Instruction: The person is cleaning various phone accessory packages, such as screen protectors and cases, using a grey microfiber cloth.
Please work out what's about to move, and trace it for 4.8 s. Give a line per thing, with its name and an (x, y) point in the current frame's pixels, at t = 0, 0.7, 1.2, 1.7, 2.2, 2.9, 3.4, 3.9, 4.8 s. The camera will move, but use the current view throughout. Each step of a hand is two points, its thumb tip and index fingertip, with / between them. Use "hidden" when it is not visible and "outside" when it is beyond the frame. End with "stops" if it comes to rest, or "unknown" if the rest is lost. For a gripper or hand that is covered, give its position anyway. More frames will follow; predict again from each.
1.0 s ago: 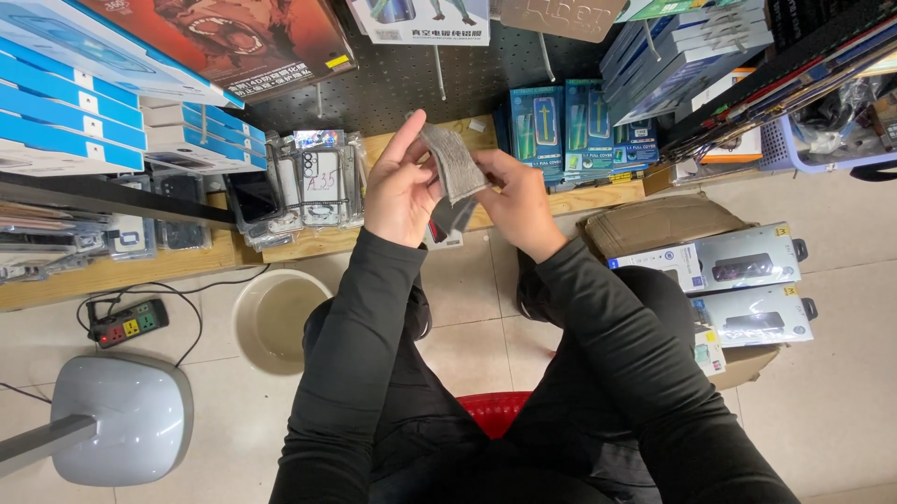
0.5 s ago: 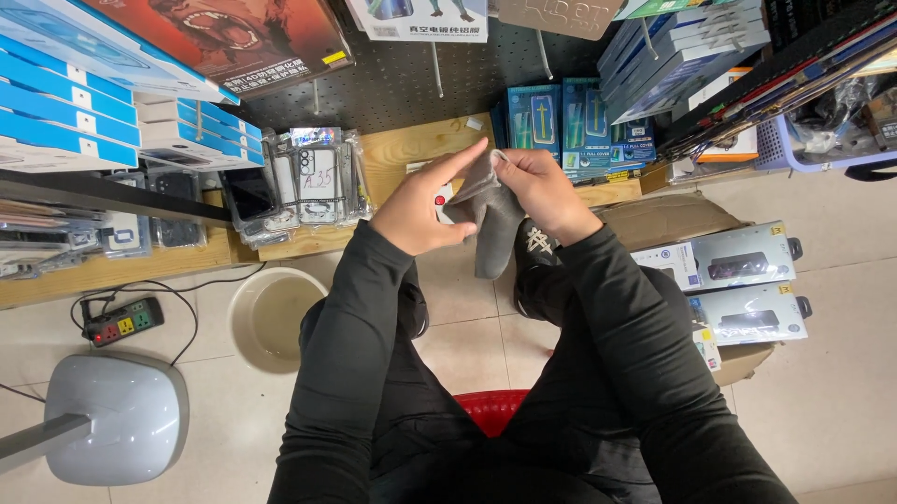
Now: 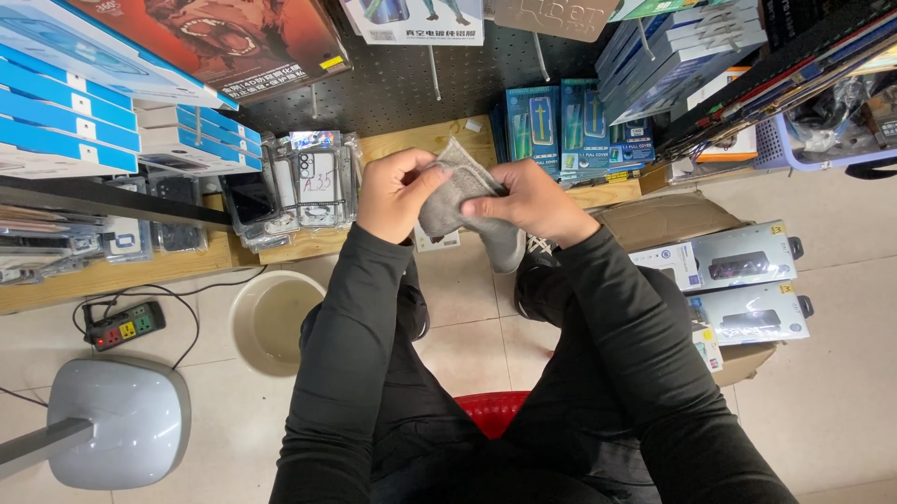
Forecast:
grey microfiber cloth: (465, 200) (427, 148) (440, 142) (431, 146) (448, 148) (448, 195) (448, 179) (438, 183) (461, 212)
left hand: (449, 166)/(450, 171) (315, 120)/(290, 109) (335, 126)/(334, 116) (321, 123)/(311, 119) (334, 127)/(303, 101) (443, 186)/(429, 177) (451, 188)/(432, 173) (422, 195)/(405, 159) (464, 225)/(445, 193)
right hand: (466, 205)/(489, 210) (526, 159)/(524, 120) (544, 149)/(540, 136) (545, 135)/(550, 124) (564, 114)/(572, 93) (469, 183)/(476, 153) (457, 195)/(461, 152) (468, 202)/(463, 150) (461, 199)/(456, 158)

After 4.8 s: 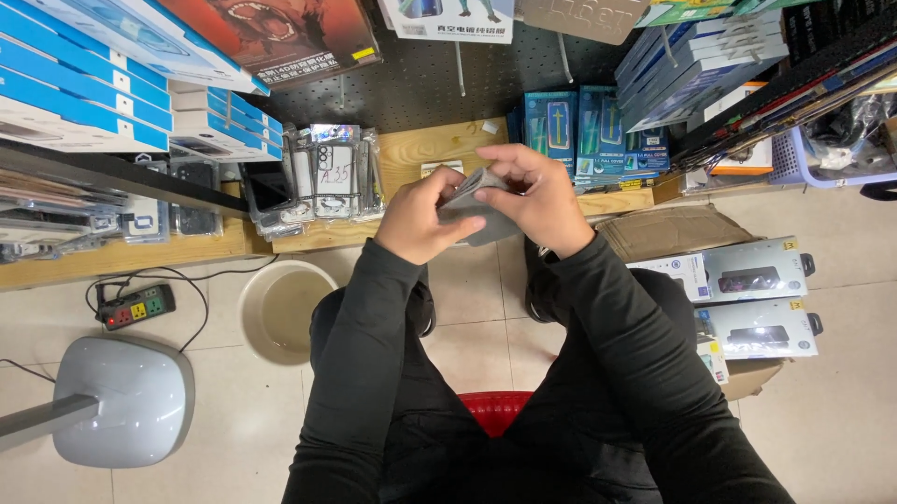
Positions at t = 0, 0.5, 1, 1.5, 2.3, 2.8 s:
grey microfiber cloth: (478, 207) (441, 197) (446, 201) (473, 169) (450, 196) (523, 151)
left hand: (481, 219)/(463, 188) (399, 156)/(399, 181) (441, 168)/(436, 176) (433, 164)/(424, 162) (463, 184)/(444, 185) (430, 172)/(427, 175)
right hand: (479, 195)/(477, 153) (497, 187)/(493, 177) (435, 265)/(434, 158) (498, 176)/(479, 148) (436, 263)/(437, 149) (577, 117)/(536, 96)

